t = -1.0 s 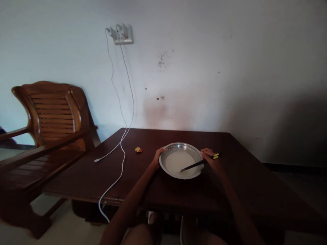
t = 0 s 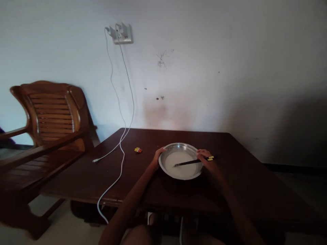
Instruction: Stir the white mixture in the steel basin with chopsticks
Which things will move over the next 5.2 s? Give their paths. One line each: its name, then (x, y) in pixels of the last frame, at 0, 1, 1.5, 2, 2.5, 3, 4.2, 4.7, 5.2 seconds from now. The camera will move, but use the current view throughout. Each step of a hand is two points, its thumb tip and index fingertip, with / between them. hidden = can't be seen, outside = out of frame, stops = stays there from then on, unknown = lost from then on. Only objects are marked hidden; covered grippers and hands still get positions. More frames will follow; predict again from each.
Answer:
black chopsticks with gold bands: (196, 161) (200, 158) (207, 161) (205, 161) (201, 162) (198, 163) (203, 158) stops
right hand: (197, 152)/(199, 159) (201, 150)/(201, 156) (206, 149)/(207, 157) (204, 151)/(205, 159) (201, 152)/(201, 159) (198, 153)/(200, 160) (202, 151)/(202, 156) unknown

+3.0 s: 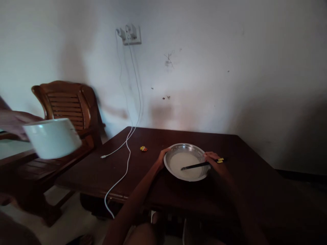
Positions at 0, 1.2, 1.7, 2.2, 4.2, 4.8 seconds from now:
black chopsticks with gold bands: (204, 164) (210, 159) (209, 159) (208, 159) (210, 164) (203, 165)

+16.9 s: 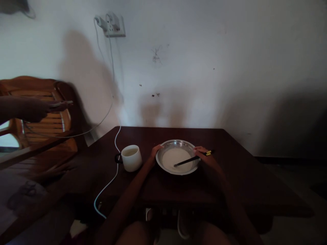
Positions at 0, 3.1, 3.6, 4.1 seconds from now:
black chopsticks with gold bands: (195, 159) (190, 157) (196, 153) (199, 152)

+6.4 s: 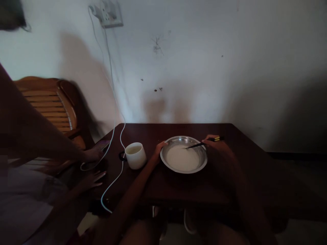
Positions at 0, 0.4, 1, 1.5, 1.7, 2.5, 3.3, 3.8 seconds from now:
black chopsticks with gold bands: (205, 143) (206, 144) (207, 150) (201, 153) (200, 147) (198, 149) (196, 149) (202, 147)
right hand: (201, 141)/(206, 145) (201, 143)/(205, 146) (203, 147)/(207, 150) (198, 150)/(201, 152) (199, 144)/(203, 148) (197, 147)/(199, 149) (197, 147)/(199, 150) (199, 145)/(202, 148)

